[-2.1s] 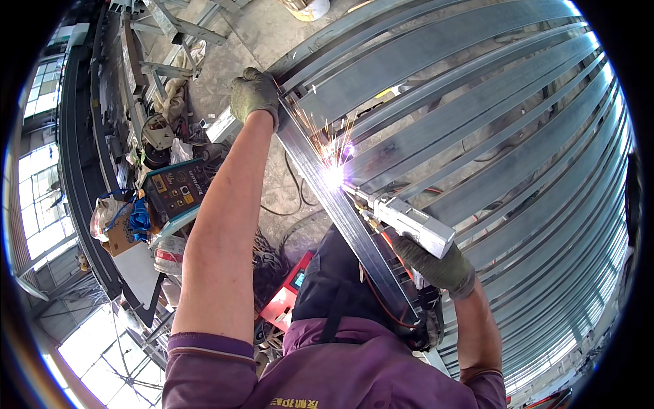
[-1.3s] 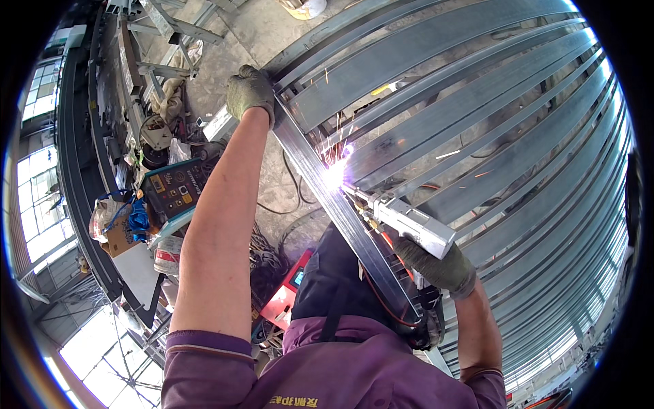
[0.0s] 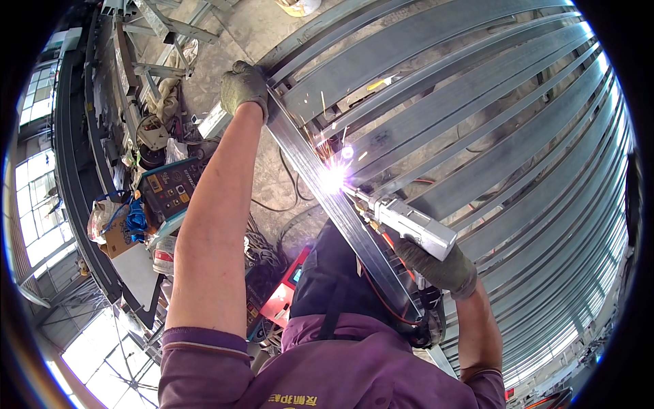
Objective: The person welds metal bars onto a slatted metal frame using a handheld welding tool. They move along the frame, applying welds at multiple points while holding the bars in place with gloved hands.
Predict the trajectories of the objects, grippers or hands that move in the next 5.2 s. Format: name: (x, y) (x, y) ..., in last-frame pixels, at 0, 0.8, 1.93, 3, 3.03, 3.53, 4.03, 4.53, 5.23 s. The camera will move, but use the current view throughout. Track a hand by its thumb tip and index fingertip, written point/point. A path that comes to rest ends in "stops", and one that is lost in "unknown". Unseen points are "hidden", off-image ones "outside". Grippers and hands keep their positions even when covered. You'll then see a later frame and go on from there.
silver handheld laser welding gun: (413, 226) (415, 230) (419, 237) (448, 261) (449, 264) (470, 303) (435, 243) (426, 239) (424, 241)
left hand: (249, 63)/(243, 73) (251, 63)/(243, 73) (246, 63)/(239, 76) (244, 63)/(241, 74) (244, 62)/(241, 74) (265, 87)/(262, 93) (284, 134)/(291, 139) stops
right hand: (401, 252)/(398, 231) (402, 256)/(400, 234) (407, 262)/(404, 242) (436, 282)/(428, 279) (436, 284)/(428, 281) (453, 323)/(451, 318) (420, 268)/(416, 242) (414, 264)/(406, 244) (409, 268)/(404, 242)

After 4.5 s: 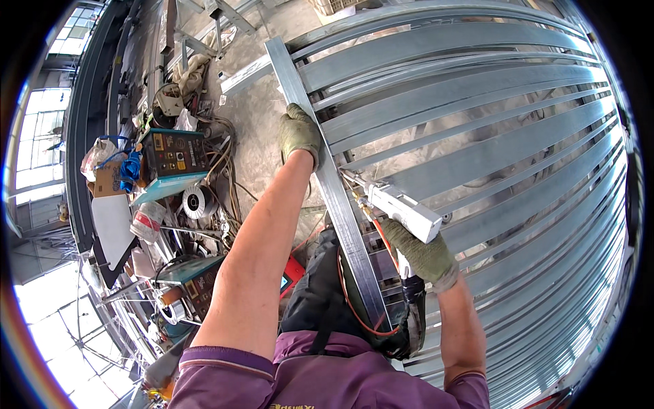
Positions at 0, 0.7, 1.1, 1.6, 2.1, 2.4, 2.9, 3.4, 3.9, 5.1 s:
silver handheld laser welding gun: (403, 210) (400, 210) (402, 211) (403, 217) (404, 225) (416, 234) (405, 237) (405, 238) (405, 241) (407, 249)
right hand: (388, 233)/(382, 214) (382, 234)/(380, 211) (385, 236)/(383, 213) (386, 240)/(384, 219) (388, 244)/(387, 229) (400, 253)/(397, 240) (390, 259)/(390, 238) (388, 261)/(387, 244) (390, 266)/(387, 244) (391, 271)/(391, 248)

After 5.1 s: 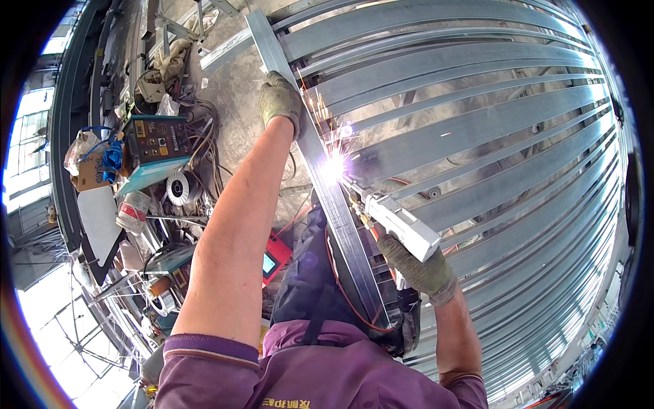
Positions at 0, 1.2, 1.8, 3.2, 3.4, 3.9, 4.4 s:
silver handheld laser welding gun: (400, 224) (401, 233) (402, 237) (405, 248) (405, 249) (398, 259) (415, 274)
right hand: (384, 248)/(383, 223) (384, 255)/(383, 231) (386, 260)/(385, 236) (388, 269)/(389, 246) (388, 271)/(389, 248) (381, 281)/(385, 264) (395, 296)/(400, 274)

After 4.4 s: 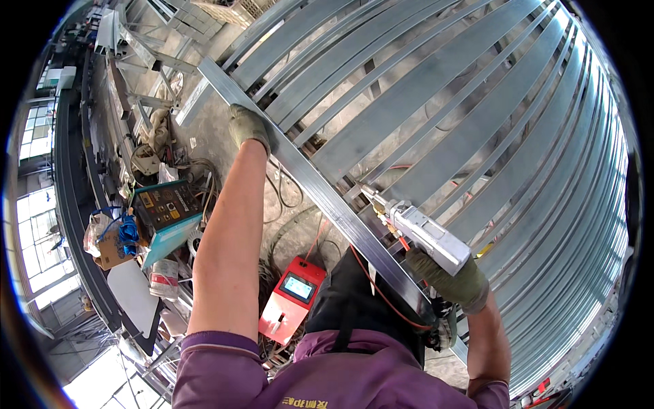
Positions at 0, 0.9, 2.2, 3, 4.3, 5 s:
silver handheld laser welding gun: (426, 236) (397, 189) (390, 195) (393, 199) (399, 208) (403, 212)
left hand: (232, 102)/(243, 112) (251, 134)/(266, 145) stops
right hand: (413, 265)/(412, 243) (386, 214)/(378, 198) (379, 221)/(373, 207) (382, 225)/(374, 207) (388, 234)/(382, 216) (394, 241)/(388, 221)

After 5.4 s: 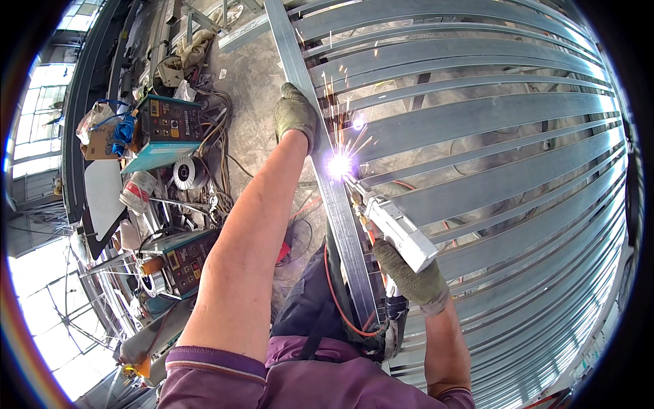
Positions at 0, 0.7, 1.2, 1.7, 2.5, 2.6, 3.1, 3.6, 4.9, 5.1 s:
silver handheld laser welding gun: (399, 231) (417, 249) (404, 248) (404, 249) (405, 253) (404, 253) (406, 257) (407, 262) (405, 272) (405, 271)
left hand: (287, 86)/(303, 104) (286, 86)/(294, 102) (284, 84)/(290, 102) (287, 83)/(292, 101) (289, 82)/(293, 98) (289, 83)/(291, 97) (287, 82)/(295, 97) (288, 83)/(296, 98) (283, 83)/(287, 91) (282, 83)/(288, 90)
right hand: (380, 255)/(380, 234) (398, 272)/(397, 257) (385, 269)/(386, 258) (385, 274)/(385, 251) (385, 277)/(387, 254) (384, 279)/(386, 255) (386, 280)/(388, 258) (387, 284)/(388, 265) (386, 291)/(388, 269) (386, 291)/(387, 270)

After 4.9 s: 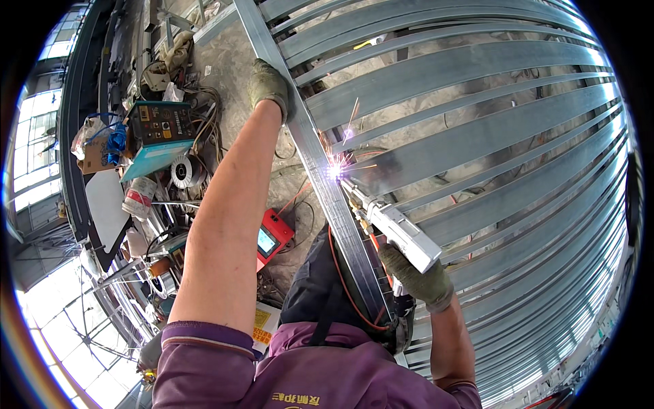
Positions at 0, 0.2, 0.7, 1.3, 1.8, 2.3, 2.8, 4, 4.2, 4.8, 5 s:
silver handheld laser welding gun: (402, 234) (402, 234) (402, 236) (404, 239) (405, 242) (407, 244) (407, 247) (409, 253) (409, 254) stops
left hand: (259, 63)/(265, 71) (259, 63)/(266, 71) (264, 69)/(267, 69) (264, 59)/(267, 72) (264, 63)/(266, 68) (261, 61)/(265, 68) (268, 60)/(267, 71) stops
right hand: (384, 257)/(383, 234) (383, 257)/(383, 235) (385, 259)/(384, 242) (386, 264)/(386, 240) (387, 264)/(387, 244) (388, 267)/(388, 247) (389, 270)/(389, 249) (390, 274)/(390, 255) (391, 275)/(391, 258) stops

